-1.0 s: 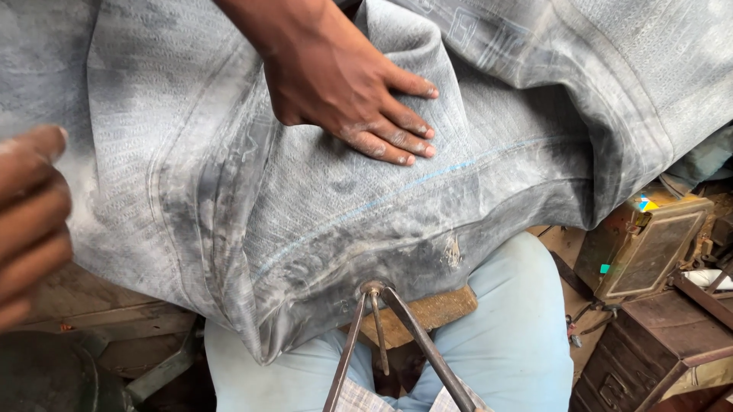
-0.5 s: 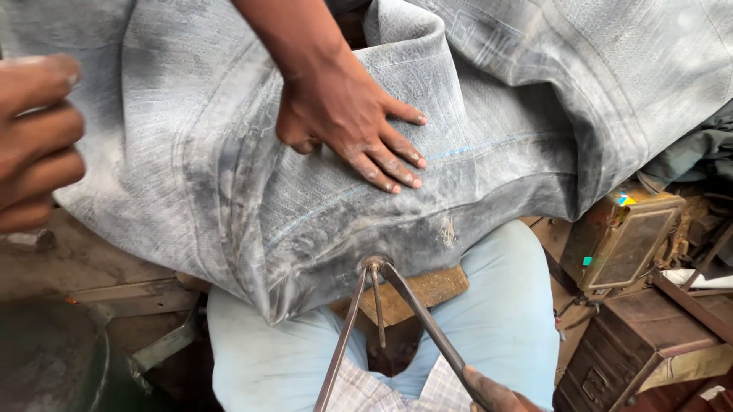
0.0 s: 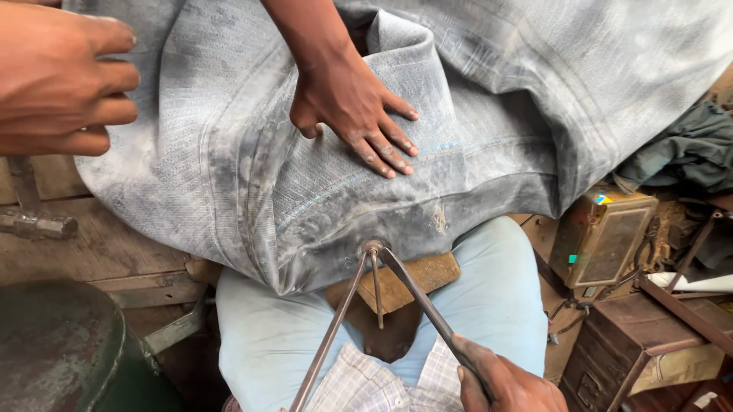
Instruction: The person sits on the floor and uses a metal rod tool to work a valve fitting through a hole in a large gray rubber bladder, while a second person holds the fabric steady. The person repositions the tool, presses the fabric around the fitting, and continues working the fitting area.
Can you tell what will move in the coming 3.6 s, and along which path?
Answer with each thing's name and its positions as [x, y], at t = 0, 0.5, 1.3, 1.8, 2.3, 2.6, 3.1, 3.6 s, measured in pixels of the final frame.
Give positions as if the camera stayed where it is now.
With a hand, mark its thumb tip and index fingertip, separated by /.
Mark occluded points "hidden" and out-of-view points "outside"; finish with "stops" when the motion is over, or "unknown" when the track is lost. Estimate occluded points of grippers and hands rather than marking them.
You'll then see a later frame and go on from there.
long metal tongs: [384, 332] [369, 323] [584, 75] stops
small open-end wrench: hidden hidden hidden hidden hidden [575, 224] [403, 228] [339, 225]
large gray rubber bladder with valve stem: [366, 132] [366, 132] [366, 132] [366, 132] [414, 79] [372, 97] [307, 100] [284, 118]
left hand: [60, 117]/[89, 89] [131, 302]/[155, 283] [487, 333]/[483, 285] [317, 254]/[329, 247] [336, 223]/[345, 209] [331, 226]/[345, 216] [340, 224]/[351, 216] [353, 229]/[371, 220]
right hand: [459, 370]/[461, 338] [482, 368]/[484, 331] [599, 239]/[601, 224] [524, 263]/[526, 256] [493, 239]/[494, 236] [554, 239]/[566, 226] [412, 244]/[416, 217] [336, 229]/[354, 218]

